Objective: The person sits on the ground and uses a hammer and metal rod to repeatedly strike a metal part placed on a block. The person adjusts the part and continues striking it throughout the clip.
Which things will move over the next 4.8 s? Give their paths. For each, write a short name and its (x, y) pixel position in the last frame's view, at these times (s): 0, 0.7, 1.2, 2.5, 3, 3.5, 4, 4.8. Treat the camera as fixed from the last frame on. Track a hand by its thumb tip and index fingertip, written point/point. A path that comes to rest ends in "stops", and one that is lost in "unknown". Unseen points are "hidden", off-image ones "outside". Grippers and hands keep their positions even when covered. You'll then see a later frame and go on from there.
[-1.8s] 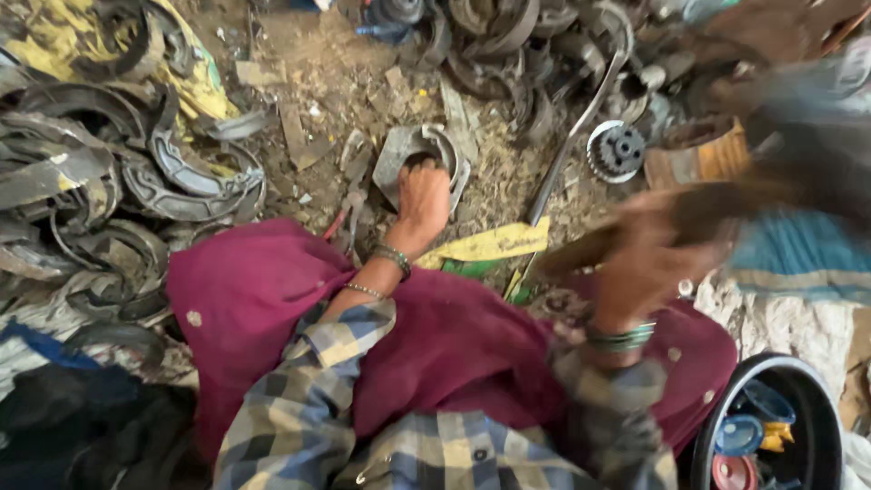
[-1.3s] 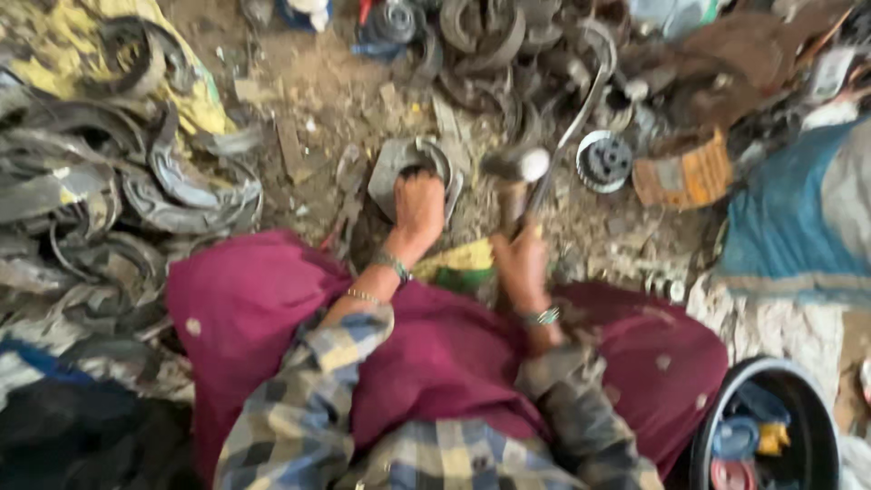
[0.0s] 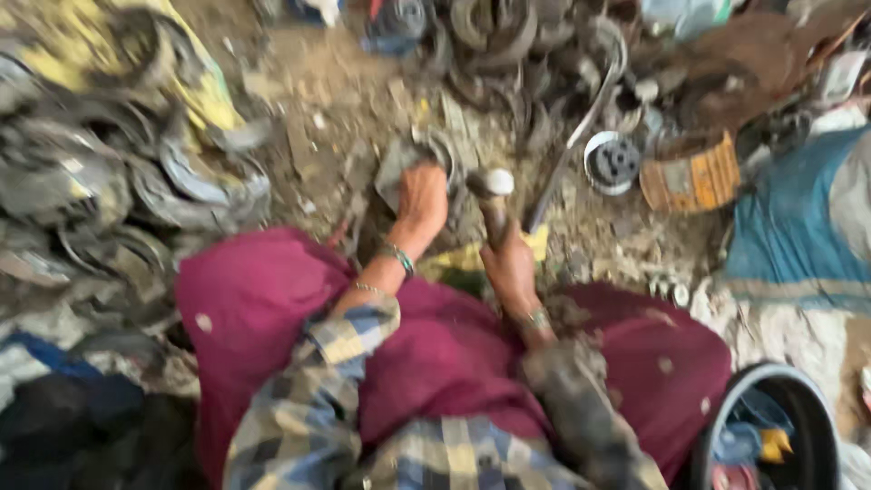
wooden-handled hammer: (494, 218) (492, 216) (717, 234) (581, 226) (546, 242) stops
curved metal brake shoe: (444, 157) (444, 155) (449, 156) (403, 178) (420, 171) (461, 205) (469, 208) (451, 176)
dark brake lining fragment: hidden hidden hidden hidden hidden (481, 211) (486, 210) (545, 208)
left hand: (437, 180)/(440, 182) (439, 180)/(441, 180) (454, 189)/(449, 190) (402, 164)/(381, 144) (421, 175)/(412, 157) (463, 218)/(473, 191) (468, 219)/(474, 194) (436, 186)/(432, 162)
right hand: (485, 237)/(504, 216) (485, 234)/(509, 214) (636, 203)/(689, 193) (561, 219)/(563, 224) (548, 218)/(575, 208) (466, 232)/(483, 198) (480, 226)/(490, 198) (566, 195)/(559, 182)

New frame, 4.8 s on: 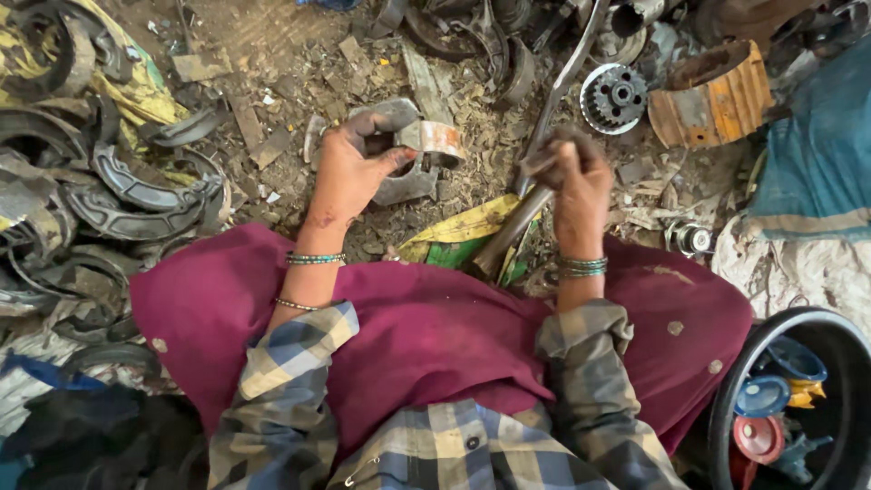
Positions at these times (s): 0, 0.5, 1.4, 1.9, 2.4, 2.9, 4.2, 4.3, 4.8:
long curved metal rod: (561, 84) (561, 84) (568, 86) (522, 69) (435, 99) (438, 95) (428, 97) (419, 103) (425, 96)
curved metal brake shoe: (430, 139) (397, 104) (392, 111) (397, 110) (402, 106) (415, 110) (405, 102) (405, 102) (412, 100)
left hand: (415, 153)/(407, 126) (386, 113)/(371, 93) (384, 110)/(377, 95) (391, 108)/(374, 110) (403, 108)/(384, 110) (415, 112)/(398, 113) (399, 92)/(383, 95) (399, 92)/(384, 92) (402, 89)/(382, 99)
right hand: (562, 143)/(555, 129) (527, 155)/(542, 138) (552, 134)/(540, 149) (480, 188)/(493, 175) (463, 221)/(481, 185) (467, 215)/(484, 187) (466, 198)/(478, 189) (456, 204)/(470, 188) (460, 196)/(474, 184)

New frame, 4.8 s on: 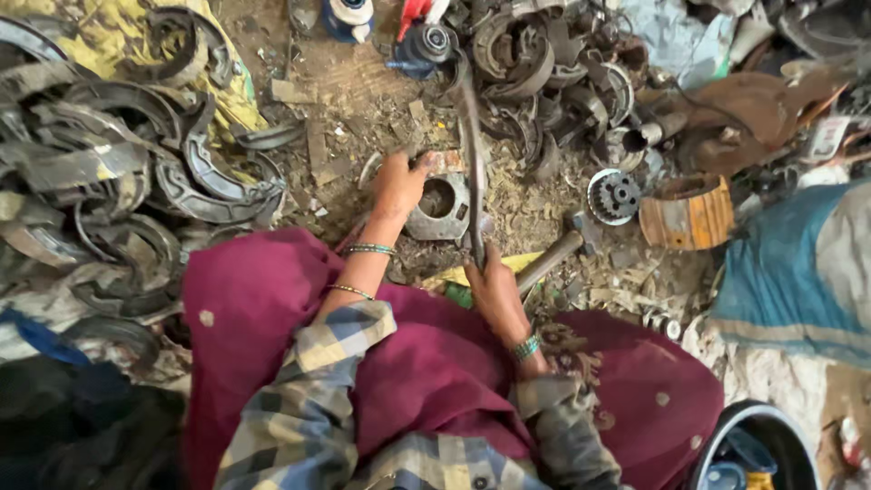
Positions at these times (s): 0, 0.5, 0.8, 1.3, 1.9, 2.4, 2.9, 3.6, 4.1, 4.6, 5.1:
long curved metal rod: (475, 157) (497, 163) (695, 242) (648, 180) (469, 163) (459, 178) (454, 177) (564, 157) (556, 135) (557, 135) (524, 144)
curved metal brake shoe: (440, 162) (440, 164) (439, 163) (437, 164) (432, 159) (429, 163) (421, 163) (436, 163) (441, 164) stops
left hand: (435, 151)/(412, 156) (436, 151)/(420, 151) (433, 156)/(421, 156) (428, 154)/(417, 152) (433, 150)/(411, 144) (431, 153)/(415, 154) (413, 152)/(399, 148) (433, 179)/(426, 161) (439, 179)/(433, 165) (440, 175)/(426, 175) (442, 173)/(434, 166)
right hand: (468, 252)/(482, 244) (476, 249)/(489, 239) (534, 245)/(525, 237) (501, 247)/(505, 244) (462, 255)/(479, 245) (463, 262)/(477, 252) (455, 267)/(474, 254) (512, 253)/(523, 234) (515, 248)/(524, 243) (509, 245)/(533, 232) (497, 246)/(513, 236)

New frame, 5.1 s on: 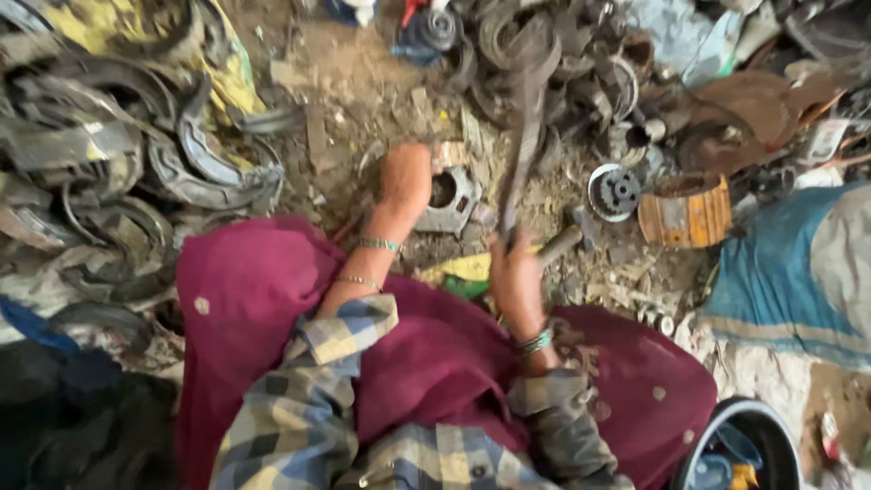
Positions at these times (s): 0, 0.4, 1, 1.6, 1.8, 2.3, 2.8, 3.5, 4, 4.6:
long curved metal rod: (525, 136) (478, 153) (522, 138) (567, 130) (697, 168) (730, 231) (726, 197) (470, 149) (505, 154) (475, 147)
right hand: (494, 239)/(511, 229) (473, 244)/(484, 234) (490, 240)/(510, 229) (516, 238)/(529, 234) (528, 230)/(536, 231) (566, 245)/(579, 232) (574, 242)/(581, 231) (478, 238)/(494, 230) (484, 238)/(501, 231) (472, 242)/(489, 232)

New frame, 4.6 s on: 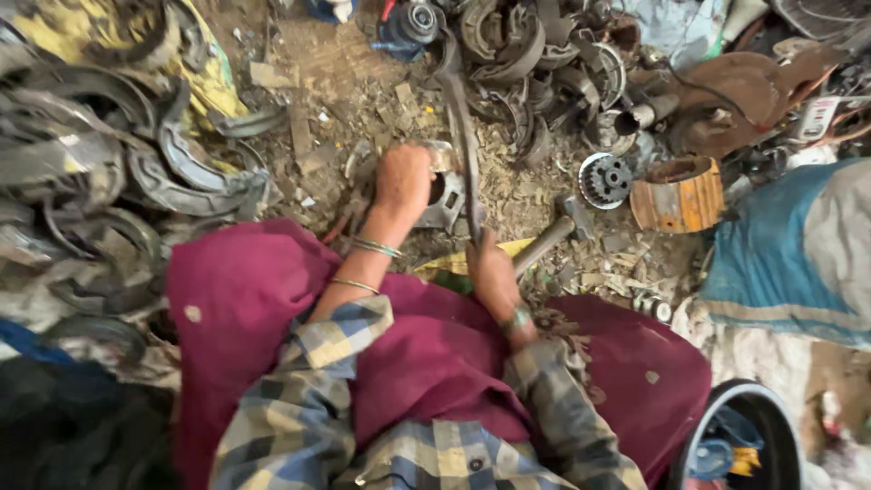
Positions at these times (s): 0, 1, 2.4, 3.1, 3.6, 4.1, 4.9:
long curved metal rod: (465, 140) (469, 141) (737, 219) (476, 151) (550, 136) (651, 148) (475, 156)
right hand: (466, 236)/(483, 225) (477, 241)/(484, 231) (585, 232)/(593, 219) (483, 233)/(491, 228) (494, 226)/(512, 210) (509, 228)/(530, 221) (474, 255)/(488, 239)

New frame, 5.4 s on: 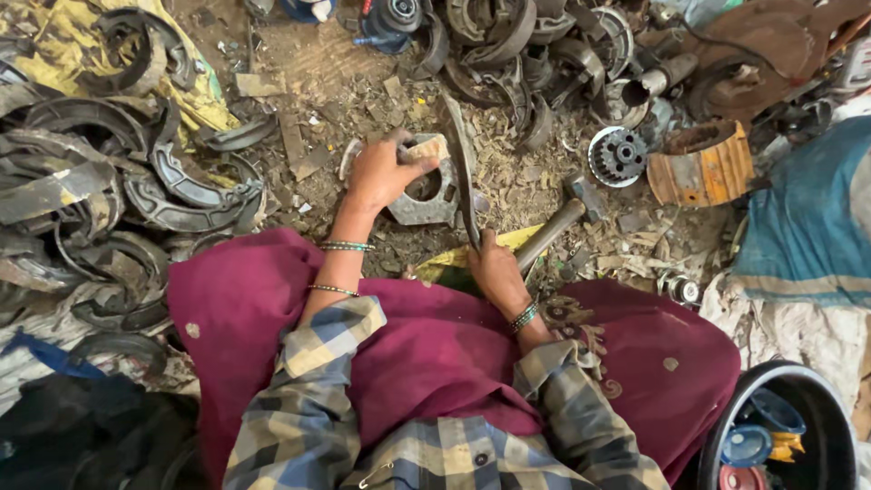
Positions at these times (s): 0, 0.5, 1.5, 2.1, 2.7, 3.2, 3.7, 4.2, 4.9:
long curved metal rod: (460, 157) (459, 143) (483, 114) (648, 115) (447, 119) (459, 115) (474, 121) (452, 124) (525, 167)
left hand: (436, 161)/(414, 142) (411, 124)/(399, 161) (425, 137)/(407, 170) (431, 137)/(412, 170) (433, 135)/(414, 170) (431, 135)/(411, 169) (424, 132)/(408, 169) (421, 126)/(403, 160) (463, 138)/(429, 139)
right hand: (470, 247)/(485, 237) (463, 253)/(474, 230) (479, 239)/(496, 221) (509, 220)/(524, 217) (460, 214)/(475, 203) (467, 211)/(482, 196) (463, 212)/(481, 191) (454, 218)/(473, 203) (497, 178)/(517, 178)

